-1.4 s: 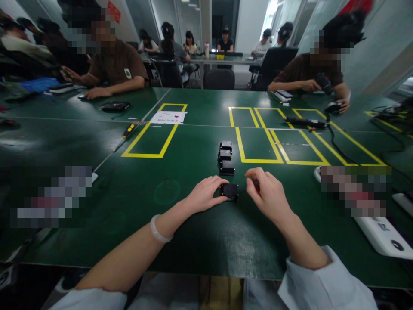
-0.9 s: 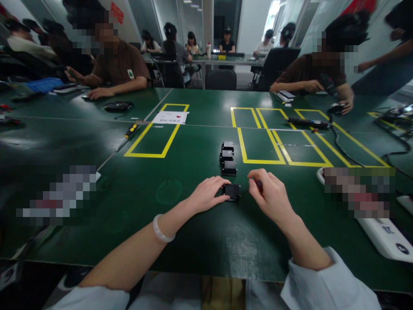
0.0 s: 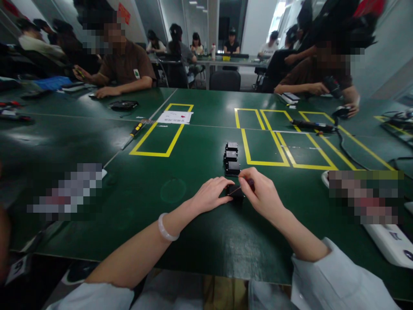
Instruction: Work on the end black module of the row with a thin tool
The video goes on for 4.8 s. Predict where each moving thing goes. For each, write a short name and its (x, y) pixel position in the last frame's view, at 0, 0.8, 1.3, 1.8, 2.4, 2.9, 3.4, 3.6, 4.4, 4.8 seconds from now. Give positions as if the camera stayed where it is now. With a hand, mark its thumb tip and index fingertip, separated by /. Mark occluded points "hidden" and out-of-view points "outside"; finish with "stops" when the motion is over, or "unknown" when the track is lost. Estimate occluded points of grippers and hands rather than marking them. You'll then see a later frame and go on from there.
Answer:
thin screwdriver with purple handle: (243, 187) (240, 184) (232, 179) (231, 179) (232, 179) (235, 176) (234, 176) stops
right hand: (242, 181)/(240, 181) (237, 177)/(237, 178) (230, 178)/(233, 178) (228, 180)/(231, 180) (229, 179)/(230, 178) (235, 171)/(234, 171) (233, 170)/(232, 170) (231, 169)/(233, 169) (231, 170)/(229, 167) (232, 172)/(229, 169)

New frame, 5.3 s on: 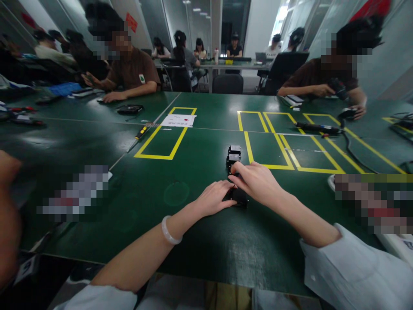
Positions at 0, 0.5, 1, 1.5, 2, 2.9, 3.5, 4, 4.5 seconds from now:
thin screwdriver with purple handle: (235, 177) (235, 178) (235, 178) (236, 178) (236, 178) (253, 174) (282, 199) (273, 203) (266, 202)
right hand: (231, 176)/(234, 174) (233, 175)/(234, 174) (234, 175)/(234, 175) (236, 175)/(235, 175) (234, 176)/(236, 175) (247, 175)/(251, 175) (277, 169)/(278, 186) (251, 189)/(250, 191) (246, 189)/(248, 192)

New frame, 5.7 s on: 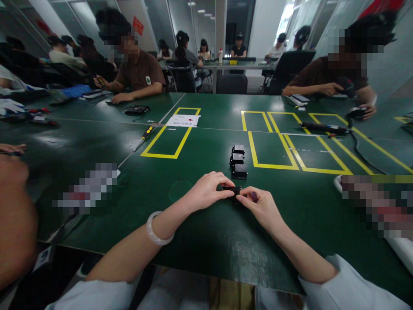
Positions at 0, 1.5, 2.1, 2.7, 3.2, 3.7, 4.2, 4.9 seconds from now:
thin screwdriver with purple handle: (256, 201) (283, 199) (286, 199) (287, 199) (289, 210) stops
black module top piece: (231, 190) (103, 206) (101, 205) (104, 205) stops
black module base plate: (239, 199) (239, 199) (239, 199) (239, 199) (239, 199) (237, 195) (167, 180) (131, 172)
left hand: (233, 194)/(235, 189) (97, 208)/(101, 202) (92, 206)/(100, 201) (88, 205)/(97, 198) (195, 199)/(202, 187) (235, 197)/(242, 193) (165, 183)/(175, 176) (129, 172)/(140, 168)
right hand: (237, 196)/(239, 198) (264, 191)/(262, 194) (268, 191)/(265, 194) (269, 191)/(266, 194) (279, 185)/(273, 189) (282, 184)/(276, 187) (279, 186)/(274, 189) (278, 186)/(273, 189)

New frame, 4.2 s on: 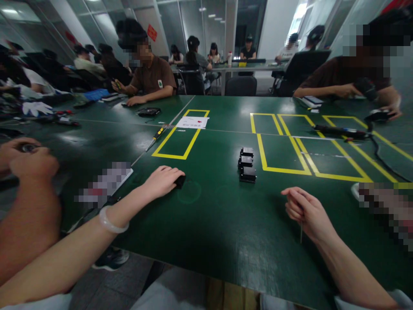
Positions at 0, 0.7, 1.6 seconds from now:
black module base plate: (177, 180) (144, 171) (143, 171)
left hand: (175, 183)/(184, 177) (142, 171)/(151, 168) (234, 181)/(239, 168)

